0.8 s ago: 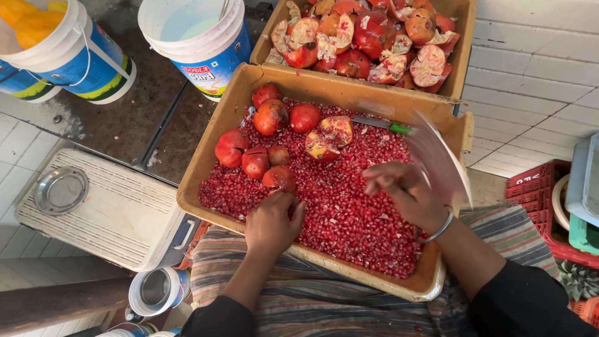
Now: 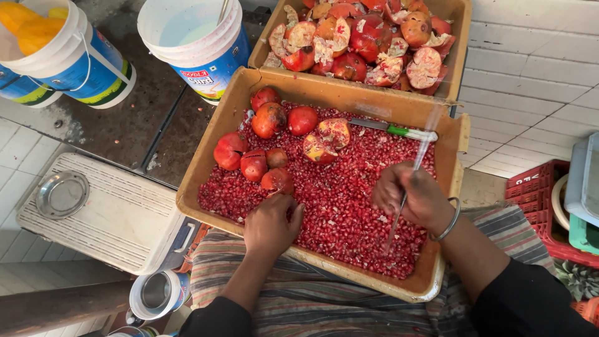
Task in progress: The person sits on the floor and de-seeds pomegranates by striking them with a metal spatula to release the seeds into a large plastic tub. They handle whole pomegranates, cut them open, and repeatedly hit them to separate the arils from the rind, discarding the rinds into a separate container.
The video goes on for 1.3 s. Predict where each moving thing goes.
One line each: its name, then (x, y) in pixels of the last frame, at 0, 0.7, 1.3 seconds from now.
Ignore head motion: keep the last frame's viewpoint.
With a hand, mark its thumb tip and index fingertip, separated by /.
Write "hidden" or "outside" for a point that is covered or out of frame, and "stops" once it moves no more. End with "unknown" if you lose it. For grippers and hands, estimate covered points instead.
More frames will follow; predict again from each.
metal spatula: (417, 164) (488, 155) (435, 150)
right hand: (417, 173)/(398, 201) (393, 182)/(414, 184) (411, 165)/(398, 196)

